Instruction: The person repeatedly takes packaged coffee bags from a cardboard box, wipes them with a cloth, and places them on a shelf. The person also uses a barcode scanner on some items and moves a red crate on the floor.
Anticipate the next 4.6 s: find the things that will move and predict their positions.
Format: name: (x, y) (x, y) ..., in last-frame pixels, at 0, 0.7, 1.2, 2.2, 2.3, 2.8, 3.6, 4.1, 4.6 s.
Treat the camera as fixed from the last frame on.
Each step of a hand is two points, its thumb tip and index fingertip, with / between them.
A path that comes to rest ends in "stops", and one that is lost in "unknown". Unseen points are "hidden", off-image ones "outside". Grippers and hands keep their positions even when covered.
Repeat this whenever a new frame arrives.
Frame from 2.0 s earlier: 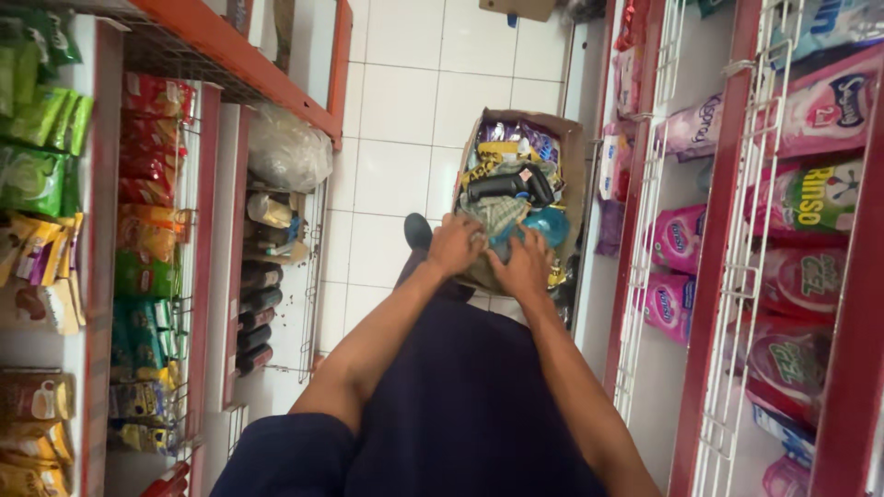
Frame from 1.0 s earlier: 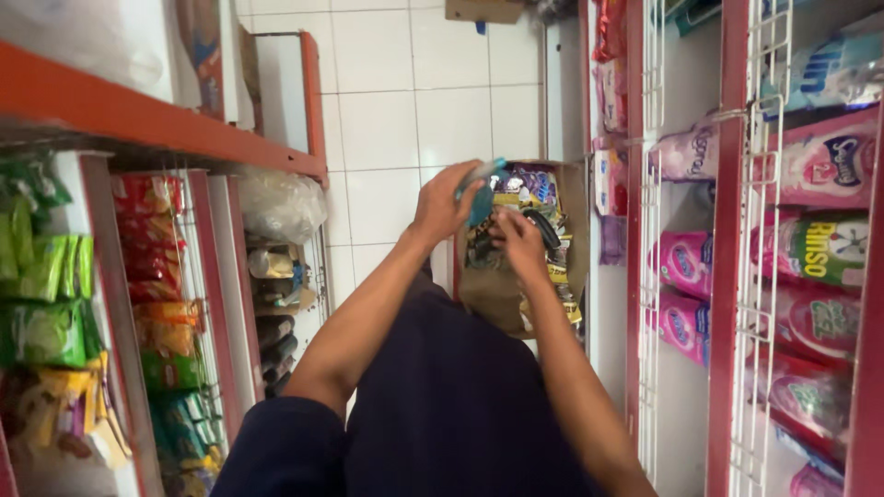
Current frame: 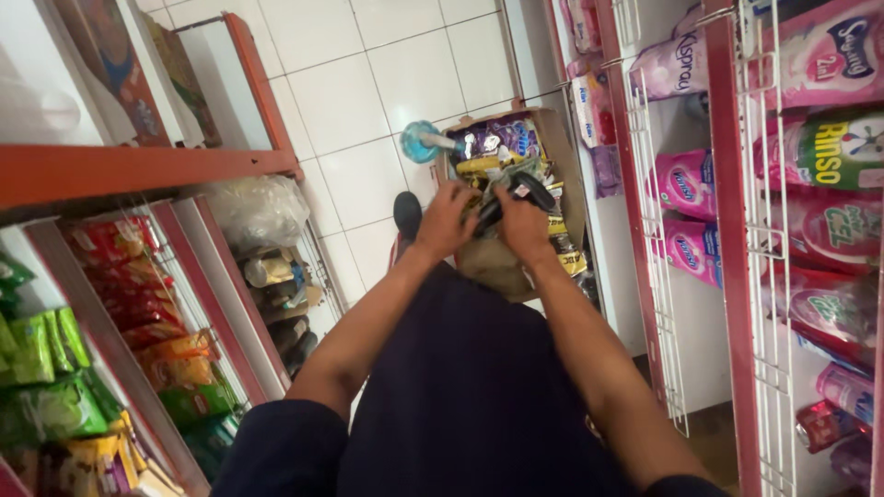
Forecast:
black barcode scanner: (522, 195) (522, 228) (564, 210) (564, 210) (564, 210) (564, 210) (564, 210) (558, 214) (571, 195)
greenish checked cloth: (508, 179) (545, 184) (539, 189) (551, 233) stops
strip of yellow ABC coffee sachets: (472, 200) (472, 200) (481, 198) (446, 283) (436, 296) (430, 318) (439, 330) (482, 289) (482, 273)
left hand: (477, 213)/(478, 190) (511, 249)/(525, 230) (477, 203)/(482, 191) (437, 290)/(408, 269) (429, 306)/(400, 284) (423, 331)/(421, 323) (406, 314)/(421, 285) (493, 315)/(452, 268) (492, 292)/(451, 255)
right hand: (504, 215)/(496, 184) (539, 215)/(538, 206) (521, 224)/(533, 212) (502, 264)/(502, 230) (488, 275)/(482, 245) (467, 271)/(461, 283) (442, 364)/(440, 352) (550, 254)/(569, 241) (581, 264)/(580, 251)

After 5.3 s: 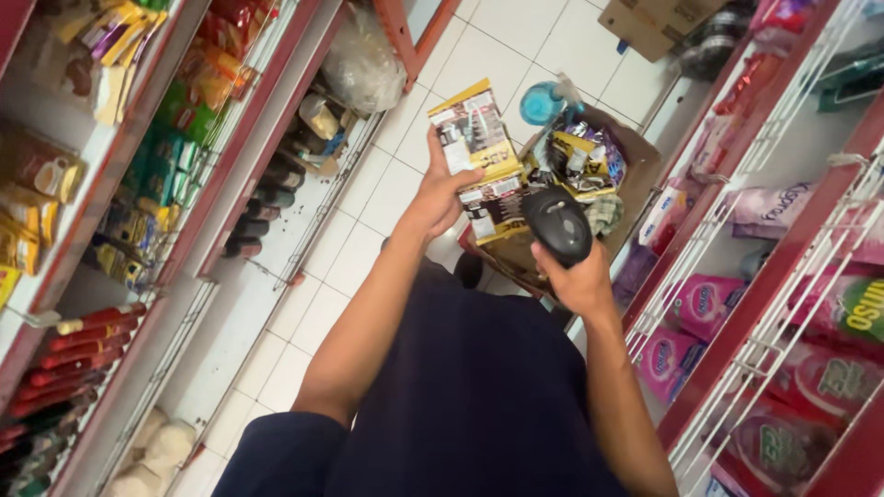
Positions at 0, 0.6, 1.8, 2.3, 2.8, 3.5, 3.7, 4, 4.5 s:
black barcode scanner: (558, 226) (562, 240) (570, 236) (581, 218) (568, 225) (584, 174) (551, 166) (557, 215) (563, 227)
strip of yellow ABC coffee sachets: (481, 159) (499, 178) (503, 195) (523, 214) (507, 243) (493, 215) (471, 212) (487, 187) (500, 185)
left hand: (482, 177)/(441, 115) (495, 194)/(478, 146) (489, 189)/(491, 192) (505, 245)/(501, 234) (477, 204)/(511, 216) (484, 244)/(479, 193) (461, 203)/(468, 178) (491, 203)/(467, 162) (503, 196)/(483, 157)
right hand: (536, 247)/(544, 236) (536, 260)/(546, 254) (556, 240)/(548, 235) (571, 215)/(551, 214) (522, 253)/(541, 230) (520, 208)/(543, 186) (496, 199)/(514, 176) (518, 227)/(523, 225) (526, 235)/(529, 228)

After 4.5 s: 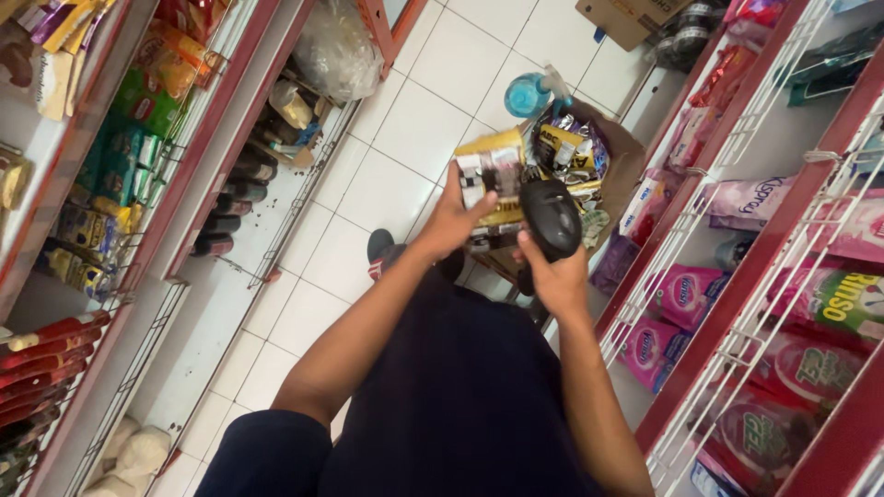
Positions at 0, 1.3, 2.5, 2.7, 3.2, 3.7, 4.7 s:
black barcode scanner: (550, 221) (590, 217) (614, 213) (568, 210) (497, 219) (512, 228) (511, 174)
strip of yellow ABC coffee sachets: (492, 182) (542, 241) (537, 206) (497, 211) (438, 182) (419, 165) (464, 203)
left hand: (496, 195)/(474, 154) (511, 260)/(527, 248) (534, 220)/(526, 171) (497, 214)/(485, 178) (440, 197)/(413, 162) (420, 164)/(383, 134) (434, 238)/(448, 214)
right hand: (521, 235)/(523, 227) (567, 225)/(557, 218) (558, 223)/(587, 207) (532, 219)/(551, 200) (474, 239)/(477, 239) (487, 249)/(489, 239) (502, 187)/(489, 186)

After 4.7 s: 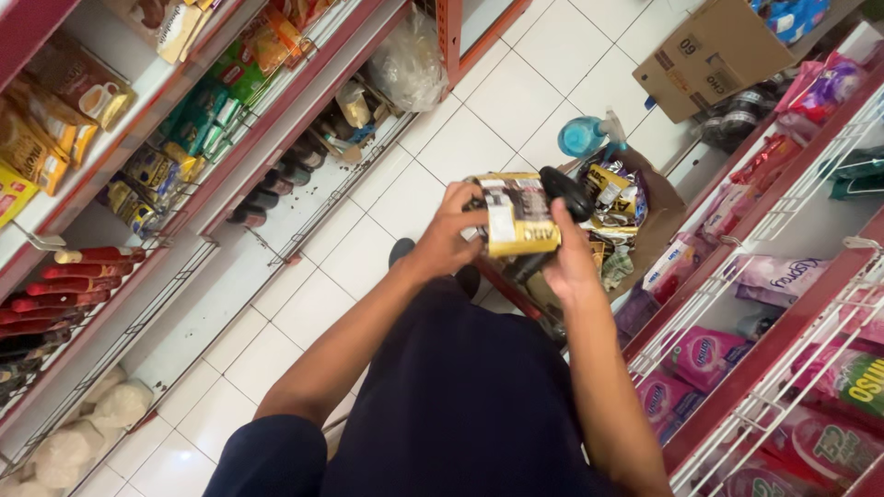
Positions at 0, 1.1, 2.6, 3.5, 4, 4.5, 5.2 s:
black barcode scanner: (565, 197) (575, 209) (524, 243) (586, 214) (595, 239) (592, 250) (586, 261)
strip of yellow ABC coffee sachets: (517, 214) (501, 204) (458, 164) (526, 222) (534, 220) (550, 212) (541, 190)
left hand: (482, 239)/(502, 218) (493, 198)/(477, 169) (445, 145)/(422, 134) (491, 265)/(506, 250) (517, 223)/(517, 192) (551, 236)/(539, 193) (538, 226)/(522, 172)
right hand: (556, 206)/(540, 205) (523, 221)/(545, 199) (502, 263)/(511, 251) (555, 240)/(560, 216) (547, 262)/(572, 228) (561, 260)/(573, 248) (561, 278)/(564, 265)

